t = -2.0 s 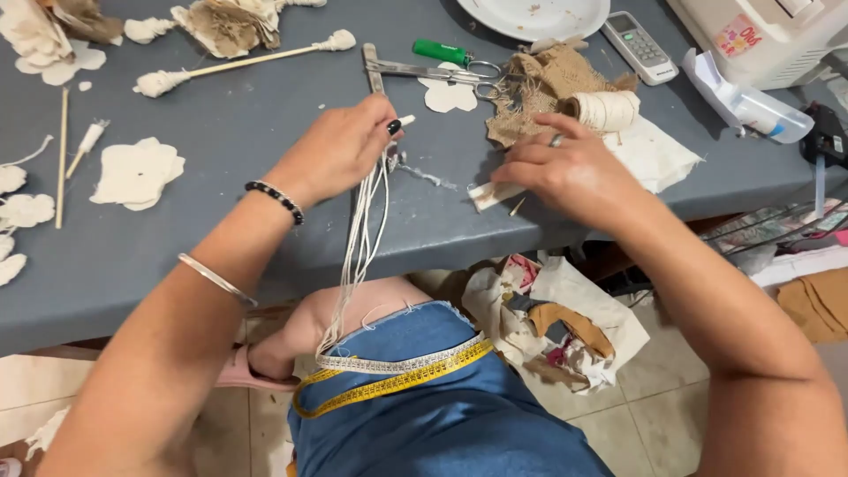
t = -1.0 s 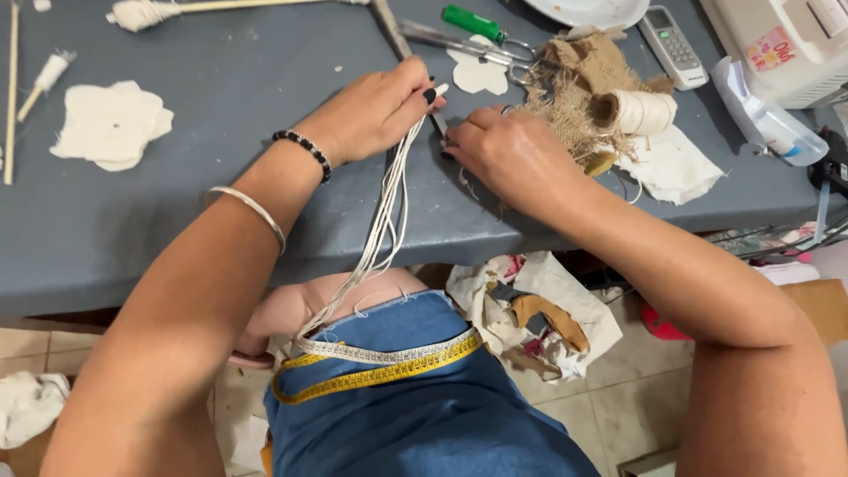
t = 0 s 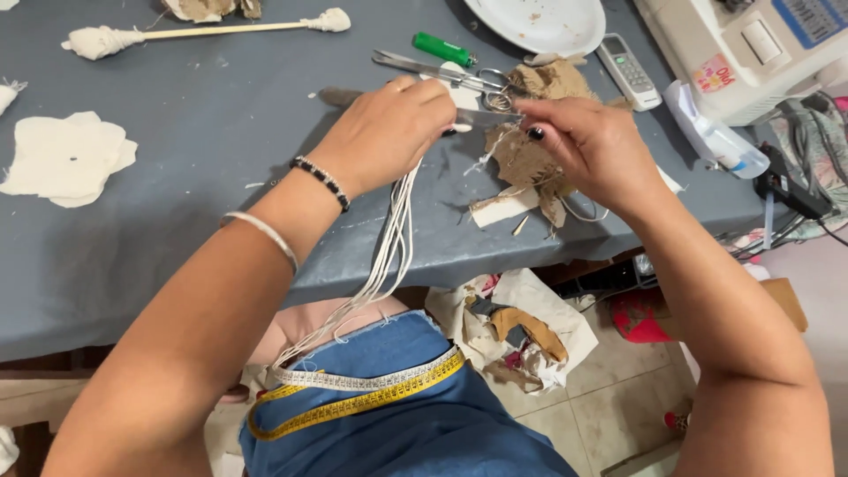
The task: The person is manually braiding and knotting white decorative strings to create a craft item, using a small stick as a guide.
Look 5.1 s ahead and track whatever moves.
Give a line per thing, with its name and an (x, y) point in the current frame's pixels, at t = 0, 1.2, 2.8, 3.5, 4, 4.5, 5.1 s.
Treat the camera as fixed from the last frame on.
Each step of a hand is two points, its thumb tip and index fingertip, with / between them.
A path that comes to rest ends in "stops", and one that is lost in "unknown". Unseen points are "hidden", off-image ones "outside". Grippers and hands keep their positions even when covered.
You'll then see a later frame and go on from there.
bundle of white strings: (398, 225) (399, 227) (476, 273) (412, 398) outside (366, 418) (348, 439)
long flat metal blade: (417, 109) (376, 82) (376, 82) (376, 82) (376, 82) hidden hidden
small scrap of thread: (482, 158) (498, 169) hidden hidden hidden hidden hidden
left hand: (445, 124)/(433, 130) (428, 128)/(431, 129) (509, 229)/(513, 223) unknown
right hand: (536, 126)/(518, 104) (544, 133)/(553, 139) unknown

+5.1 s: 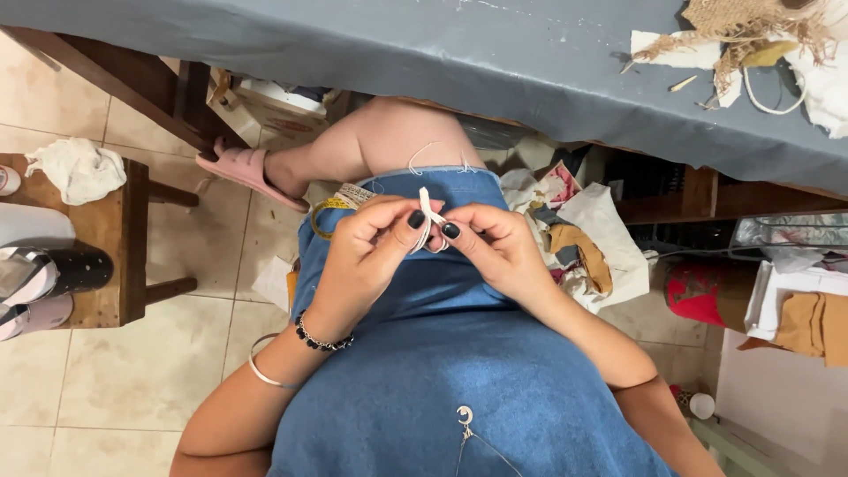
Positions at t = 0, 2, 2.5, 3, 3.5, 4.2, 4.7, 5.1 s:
bundle of white strings: (427, 219) (376, 200) (473, 224) (501, 220) (467, 229) (473, 230) stops
left hand: (427, 215)/(440, 214) (162, 202)/(114, 154) (255, 252)/(265, 197) (502, 213)/(508, 208) (468, 218)/(473, 210) (470, 221)/(475, 214) (472, 225)/(477, 209) (470, 232)/(473, 209)
right hand: (439, 225)/(428, 226) (626, 240)/(608, 243) (753, 252)/(740, 253) (543, 221)/(523, 199) (479, 234)/(474, 233) (478, 244)/(482, 236) stops

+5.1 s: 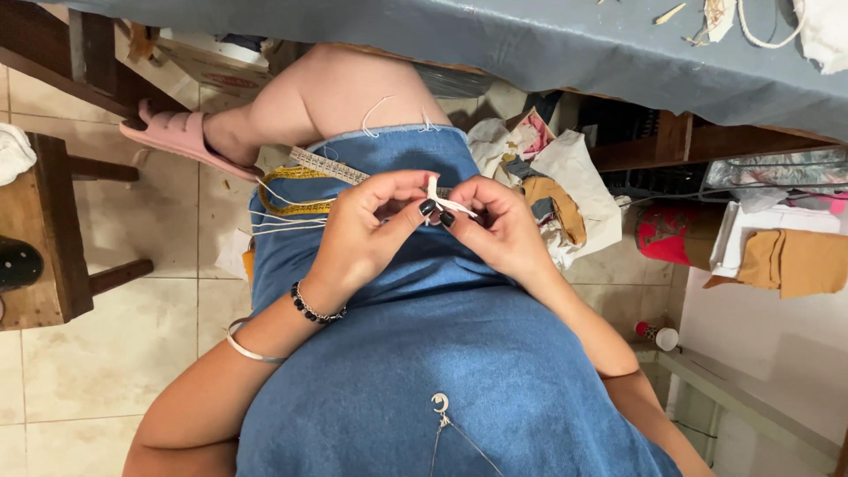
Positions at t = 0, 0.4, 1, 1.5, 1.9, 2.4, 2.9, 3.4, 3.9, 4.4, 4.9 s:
bundle of white strings: (437, 199) (433, 203) (429, 202) (432, 206) (431, 207) (424, 209) (418, 211) (424, 209) (431, 205) (433, 200) (438, 204)
left hand: (431, 205)/(433, 177) (436, 215)/(433, 195) (434, 213)/(433, 192) (433, 216)/(433, 190) (424, 223)/(423, 190) (399, 228)/(405, 202) (409, 221)/(410, 188) (415, 218)/(414, 200) (426, 212)/(422, 207) (436, 203)/(436, 198) (442, 218)/(437, 203)
right hand: (443, 216)/(446, 212) (444, 219)/(445, 212) (440, 214)/(439, 207) (437, 226)/(439, 208) (438, 226)/(432, 213) (425, 226)/(419, 206) (419, 226)/(419, 216) (423, 222)/(423, 213) (445, 220)/(442, 202) (448, 219)/(439, 228) (442, 221)/(453, 233)

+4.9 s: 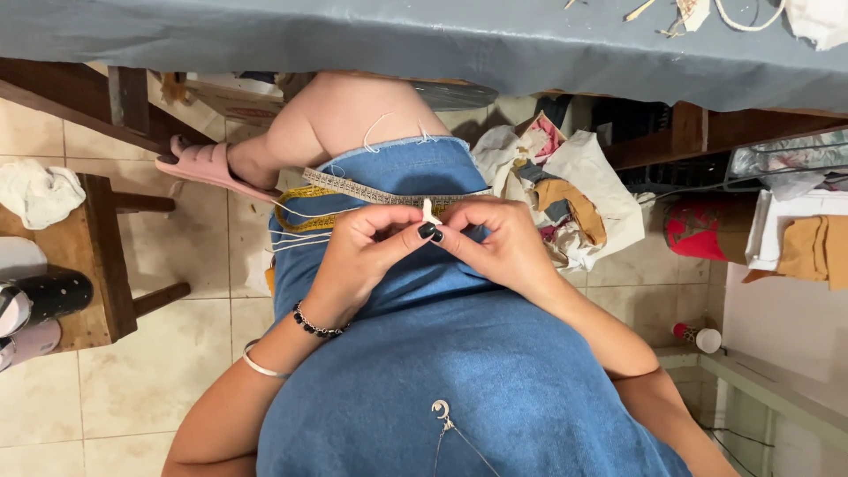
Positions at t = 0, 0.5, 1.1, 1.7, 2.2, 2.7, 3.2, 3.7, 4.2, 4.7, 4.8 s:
bundle of white strings: (428, 216) (421, 216) (425, 212) (430, 205) (439, 145) (484, 110) (426, 165) (423, 194) (425, 191) (419, 185) (415, 187)
left hand: (432, 229)/(428, 215) (423, 222)/(420, 210) (415, 221)/(407, 197) (415, 224)/(419, 222) (204, 262)/(223, 274) unknown
right hand: (432, 232)/(444, 242) (432, 225)/(422, 207) (432, 218)/(429, 205) (437, 198)/(429, 191) (629, 52)/(611, 47) outside (432, 142)/(412, 126) (432, 162)/(414, 144) (433, 166)/(409, 157) (438, 172)/(417, 150) (430, 177)/(411, 153)

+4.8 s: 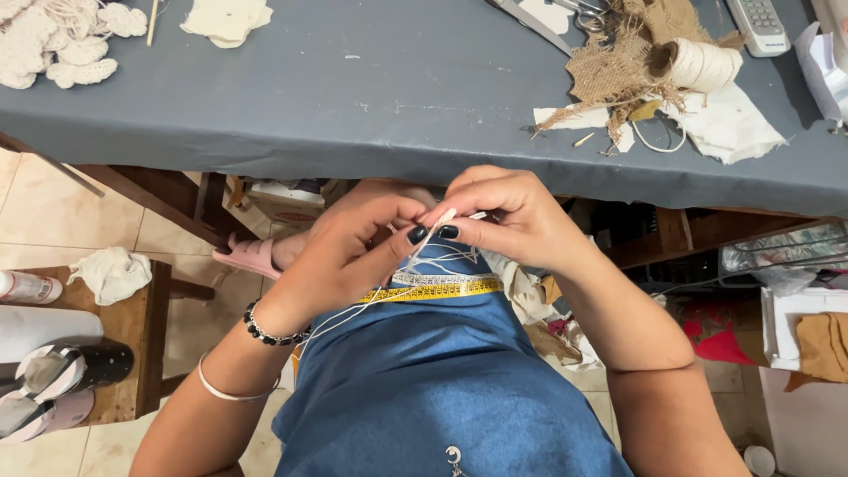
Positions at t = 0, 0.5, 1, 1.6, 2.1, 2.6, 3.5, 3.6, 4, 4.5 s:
bundle of white strings: (429, 238) (426, 251) (421, 258) (415, 256) (428, 264) (425, 262) (430, 270) (434, 270) (440, 264) (427, 262)
left hand: (418, 234)/(432, 226) (420, 250)/(422, 243) (417, 256)/(418, 250) (414, 245)/(412, 242) (424, 267)/(422, 249) (420, 260)/(422, 248) (426, 272)/(425, 255) (427, 270)/(425, 253) (431, 268)/(436, 258) (425, 261)/(426, 251)
right hand: (440, 232)/(428, 217) (434, 246)/(432, 231) (437, 250)/(432, 242) (444, 255)/(437, 254) (424, 273)/(434, 282) (423, 286)/(425, 238) (426, 268)/(422, 251) (428, 263)/(424, 251) (436, 253)/(432, 242) (430, 272)/(428, 251)

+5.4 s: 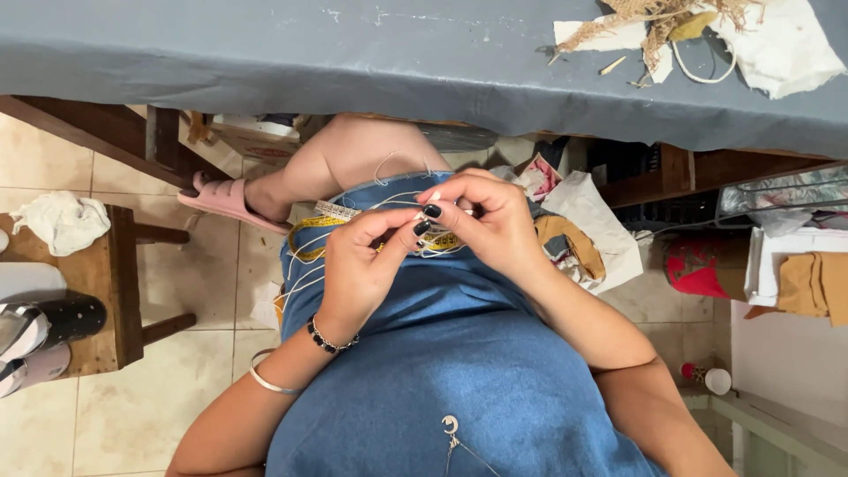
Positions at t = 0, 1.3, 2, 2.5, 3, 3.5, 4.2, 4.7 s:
left hand: (419, 221)/(419, 213) (413, 225)/(415, 214) (439, 249)/(435, 250) (445, 253)/(429, 240) (420, 219)/(425, 213) (422, 220)/(425, 220) (413, 204)/(423, 202) (418, 217)/(422, 209)
right hand: (425, 206)/(422, 197) (438, 214)/(436, 204) (428, 221)/(426, 211) (425, 224)/(418, 201) (431, 219)/(426, 194) (432, 219)/(430, 205) (410, 237)/(418, 259) (430, 228)/(428, 204)

